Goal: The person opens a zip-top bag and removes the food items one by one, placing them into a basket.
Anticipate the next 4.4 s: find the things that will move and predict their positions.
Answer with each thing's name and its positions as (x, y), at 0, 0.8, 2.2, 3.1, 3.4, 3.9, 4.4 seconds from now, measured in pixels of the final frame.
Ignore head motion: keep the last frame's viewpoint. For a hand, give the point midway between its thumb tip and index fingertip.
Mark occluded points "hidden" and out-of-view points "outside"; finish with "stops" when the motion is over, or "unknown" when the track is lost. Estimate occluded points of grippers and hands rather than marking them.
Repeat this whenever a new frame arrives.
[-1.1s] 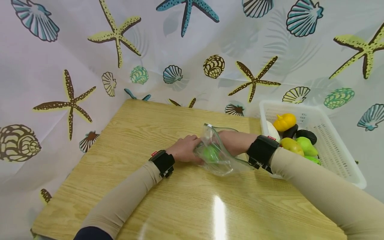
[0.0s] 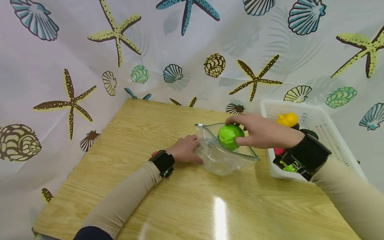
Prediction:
clear zip-top bag: (222, 152) (221, 150) (221, 150) (218, 134) (219, 133) (218, 133) hidden
bumpy round green fruit: (230, 137) (296, 128) (295, 131) stops
left hand: (204, 152) (205, 152) (205, 152) (204, 129) (198, 124) (205, 133) unknown
right hand: (231, 133) (293, 124) (248, 141) (242, 145) (243, 139) (234, 147) unknown

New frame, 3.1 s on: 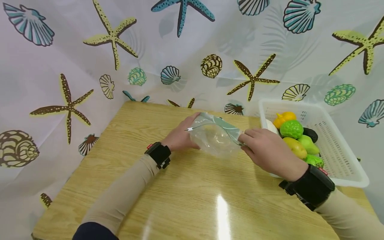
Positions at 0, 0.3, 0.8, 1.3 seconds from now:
left hand: (202, 130) (196, 125) (202, 134) unknown
right hand: (239, 145) (240, 139) (232, 147) unknown

